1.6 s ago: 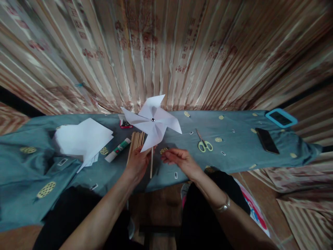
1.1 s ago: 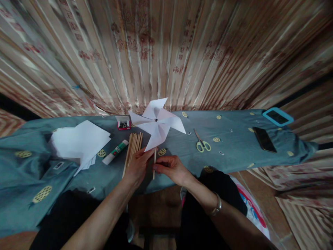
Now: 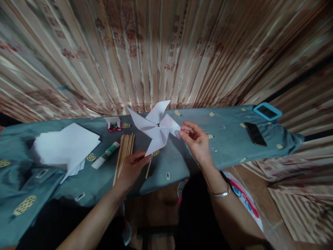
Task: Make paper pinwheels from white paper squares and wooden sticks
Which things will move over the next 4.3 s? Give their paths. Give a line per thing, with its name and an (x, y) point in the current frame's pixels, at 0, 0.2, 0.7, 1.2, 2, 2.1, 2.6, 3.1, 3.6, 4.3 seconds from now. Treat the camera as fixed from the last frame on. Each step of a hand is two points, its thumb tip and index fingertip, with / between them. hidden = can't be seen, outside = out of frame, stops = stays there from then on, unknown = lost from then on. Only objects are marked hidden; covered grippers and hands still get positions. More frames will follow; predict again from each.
right hand: (179, 132)/(183, 123) (178, 134)/(182, 124) (172, 140)/(174, 132) (165, 147)/(165, 138) (187, 128)/(190, 122) (184, 129)/(187, 120) (178, 135)/(181, 127) (163, 146)/(164, 140) (178, 141)/(180, 142) (180, 138)/(181, 131)

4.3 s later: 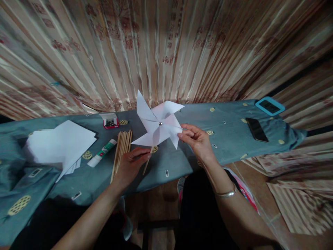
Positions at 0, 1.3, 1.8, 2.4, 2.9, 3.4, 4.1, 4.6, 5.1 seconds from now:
white paper pinwheel on a wooden stick: (159, 126) (153, 122) (156, 123) (153, 123) (155, 123) (148, 120) (153, 123) stops
left hand: (151, 155)/(152, 151) (148, 152)/(147, 148) (149, 153)/(150, 150) (149, 152)/(149, 150) (150, 153)/(151, 151) (145, 150)/(144, 147) (147, 152)/(147, 149) stops
right hand: (178, 135)/(180, 127) (179, 129)/(180, 131) (176, 132)/(179, 124) (165, 140)/(166, 133) (154, 149)/(154, 142) (181, 129)/(182, 125) (173, 134)/(175, 127) (162, 142)/(163, 134) (153, 153)/(153, 146)

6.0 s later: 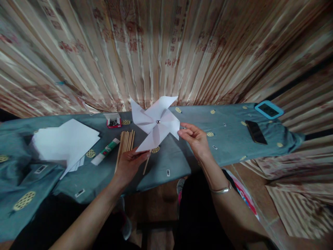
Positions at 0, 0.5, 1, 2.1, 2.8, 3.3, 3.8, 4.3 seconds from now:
left hand: (151, 154)/(151, 151) (149, 152)/(151, 149) (151, 152)/(151, 151) (152, 155)/(153, 154) (150, 152)/(150, 149) (151, 152)/(151, 150) (156, 153)/(155, 150) (160, 155)/(158, 150)
right hand: (178, 132)/(180, 126) (166, 142)/(167, 134) (160, 147)/(160, 142) (184, 128)/(187, 122) (170, 139)/(171, 132) (159, 148)/(160, 143) (154, 151)/(155, 145) (153, 150)/(156, 144)

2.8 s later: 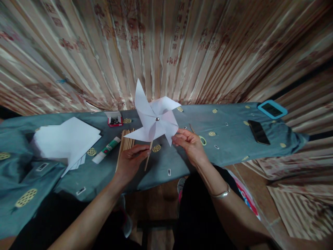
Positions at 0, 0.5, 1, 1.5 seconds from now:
left hand: (151, 151)/(151, 148) (152, 151)/(152, 149) (157, 152)/(156, 149) (161, 154)/(159, 149)
right hand: (171, 138)/(172, 131) (161, 147)/(162, 142) (155, 149)/(157, 144) (154, 149)/(157, 143)

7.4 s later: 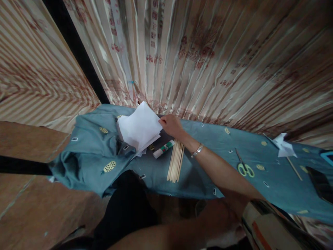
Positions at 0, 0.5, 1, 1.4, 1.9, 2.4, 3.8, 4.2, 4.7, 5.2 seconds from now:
white paper square: (142, 126) (214, 145) (211, 166) (212, 167) (204, 164) (201, 164) (204, 164) (208, 165) (209, 167) (227, 163)
right hand: (160, 120)/(161, 126) (232, 154)/(232, 146) (243, 186)/(235, 172) (222, 166)/(219, 166) (206, 156)/(204, 156) (205, 155)/(204, 156) (223, 164)/(227, 154) (228, 162)/(225, 153) (220, 170)/(219, 165) (227, 180)/(223, 181)

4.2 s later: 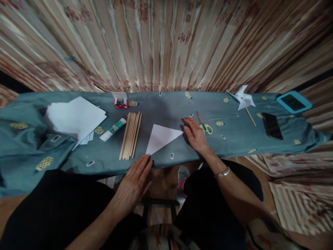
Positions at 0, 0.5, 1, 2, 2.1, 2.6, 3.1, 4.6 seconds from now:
white paper square: (161, 137) (161, 138) (176, 129) (166, 138) (167, 138) (167, 138) (166, 140) (164, 137)
left hand: (149, 177)/(155, 160) (154, 159)/(148, 139) (169, 152)/(179, 142) (156, 148)/(159, 147) (155, 147)/(158, 142) (157, 148)/(159, 143) (159, 153)/(162, 154) (168, 159)/(170, 145)
right hand: (183, 129)/(182, 121) (176, 138)/(175, 133) (177, 146)/(175, 147) (181, 143)/(178, 143) (180, 141)/(178, 138) (178, 140)/(176, 136) (180, 149)/(176, 150) (173, 134)/(173, 130)

